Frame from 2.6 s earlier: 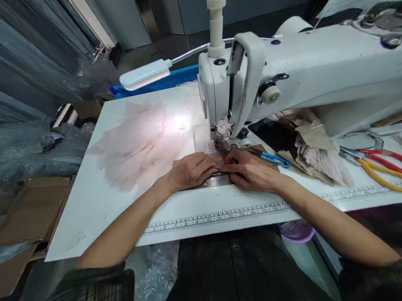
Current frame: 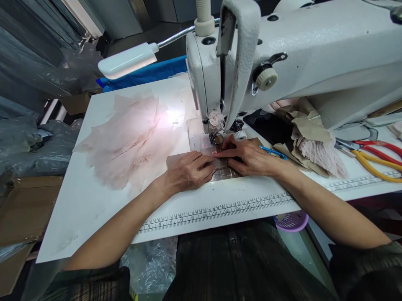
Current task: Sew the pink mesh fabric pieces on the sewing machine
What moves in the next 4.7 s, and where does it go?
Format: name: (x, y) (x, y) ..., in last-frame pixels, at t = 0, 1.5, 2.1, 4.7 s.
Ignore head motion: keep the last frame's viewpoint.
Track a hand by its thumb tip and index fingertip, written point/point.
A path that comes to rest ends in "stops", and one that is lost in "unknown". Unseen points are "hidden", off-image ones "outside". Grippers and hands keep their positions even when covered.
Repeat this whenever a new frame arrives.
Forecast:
pink mesh fabric piece: (210, 153) (203, 145) (200, 141) (184, 113)
left hand: (215, 169)/(213, 170) (212, 167)/(212, 152) (211, 163)/(211, 146) (175, 121)/(181, 114)
right hand: (229, 160)/(212, 156) (226, 157)/(214, 150) (228, 146)/(221, 146) unknown

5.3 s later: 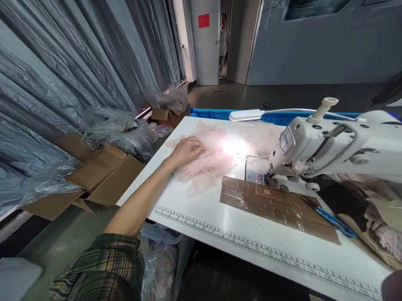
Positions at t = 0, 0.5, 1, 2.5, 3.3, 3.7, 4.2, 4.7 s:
pink mesh fabric piece: (202, 152) (214, 144) (245, 197) (270, 204) (255, 214) (254, 229) (240, 186) (239, 148)
left hand: (205, 150)/(204, 151) (216, 139)/(214, 143) (243, 211)/(239, 210) (279, 235)/(287, 237) (257, 196)/(260, 185) (257, 214)/(259, 214) (208, 157)/(215, 153) (201, 138)/(199, 138)

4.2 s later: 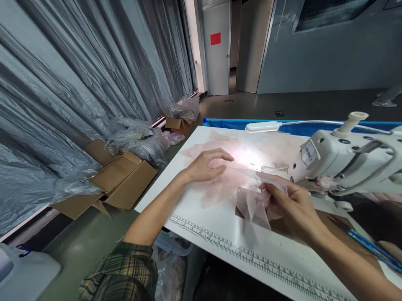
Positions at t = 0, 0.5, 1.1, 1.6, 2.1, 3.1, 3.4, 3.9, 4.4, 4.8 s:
pink mesh fabric piece: (259, 199) (256, 160) hidden hidden hidden hidden hidden hidden hidden hidden
pink mesh fabric piece: hidden (218, 157) (200, 142) (253, 196) (283, 229) (280, 218) (280, 218) (301, 213) (301, 216) (275, 213)
left hand: (224, 167)/(232, 164) (216, 148)/(214, 148) (188, 131)/(188, 134) (262, 195)/(250, 189) (281, 214)/(281, 215) (262, 204)/(260, 191) (249, 194)/(255, 185) (288, 245)/(305, 240) (273, 209)/(278, 209) (243, 182)/(248, 179)
right hand: (264, 182)/(256, 181) (260, 166)/(264, 148) (216, 162)/(222, 150) (269, 186)/(254, 188) (305, 214)/(303, 214) (315, 215)/(313, 214) (309, 218)/(313, 217) (329, 209)/(318, 217) (316, 205)/(307, 217) (286, 232)/(284, 210)

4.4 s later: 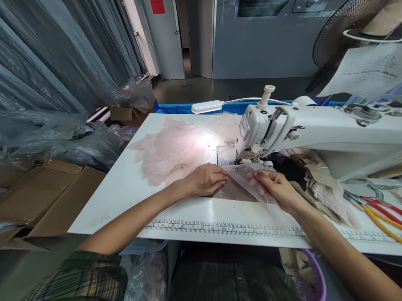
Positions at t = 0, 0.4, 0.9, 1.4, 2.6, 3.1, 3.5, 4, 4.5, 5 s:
pink mesh fabric piece: (245, 181) (228, 185) (228, 194) (229, 194) (180, 163) hidden hidden hidden hidden hidden
pink mesh fabric piece: hidden hidden hidden hidden hidden hidden hidden (182, 143) (182, 143) (189, 138)
left hand: (225, 183)/(229, 181) (196, 165)/(201, 161) (182, 137)/(179, 133) (220, 183)/(222, 183) (185, 164)/(190, 145) (189, 168)/(186, 150) (178, 137)/(178, 126) (177, 133)/(176, 135) (183, 133)/(184, 130) (191, 126)/(191, 131)
right hand: (252, 170)/(249, 181) (235, 198)/(233, 181) (230, 182)/(233, 194) (237, 172)/(224, 177) (185, 189)/(186, 186) (232, 187)/(224, 181) (232, 188)/(225, 182) (234, 187)/(226, 182) (233, 186)/(226, 182) (236, 185)/(228, 182)

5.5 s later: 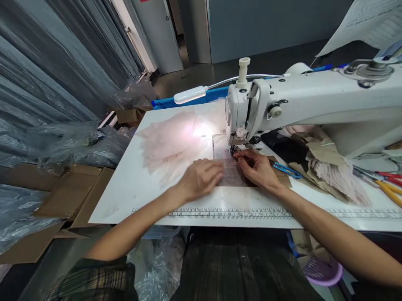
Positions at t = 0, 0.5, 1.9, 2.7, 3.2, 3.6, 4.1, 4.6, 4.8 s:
left hand: (221, 176)/(223, 174) (213, 158)/(213, 158) (230, 193)/(231, 158) (225, 176)/(225, 175) (224, 177)/(224, 179) (225, 178)/(228, 176) (225, 177)/(228, 176) (227, 178)/(228, 178) (227, 179)/(225, 179)
right hand: (240, 160)/(234, 159) (229, 172)/(225, 165) (240, 166)/(239, 163) (237, 174)/(230, 173) (236, 168)/(227, 161) stops

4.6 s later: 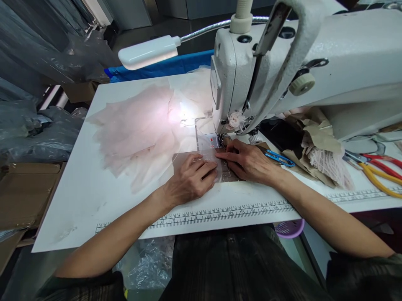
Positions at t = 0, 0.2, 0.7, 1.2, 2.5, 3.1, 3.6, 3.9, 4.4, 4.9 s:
left hand: (215, 177)/(216, 176) (215, 177)/(213, 177) (215, 178)/(214, 176) (209, 162)/(210, 158) (216, 160)/(218, 146) (216, 158)/(218, 145) (216, 160)/(219, 145) (216, 160)/(220, 143) (218, 161)/(219, 155) (218, 163)/(218, 153)
right hand: (227, 162)/(216, 156) (228, 162)/(216, 156) (231, 169)/(216, 167) (230, 171)/(217, 169) (231, 163)/(221, 161) (230, 163)/(220, 160) (230, 163)/(219, 160) (230, 163)/(220, 160) (229, 163)/(219, 160) (230, 161)/(219, 153)

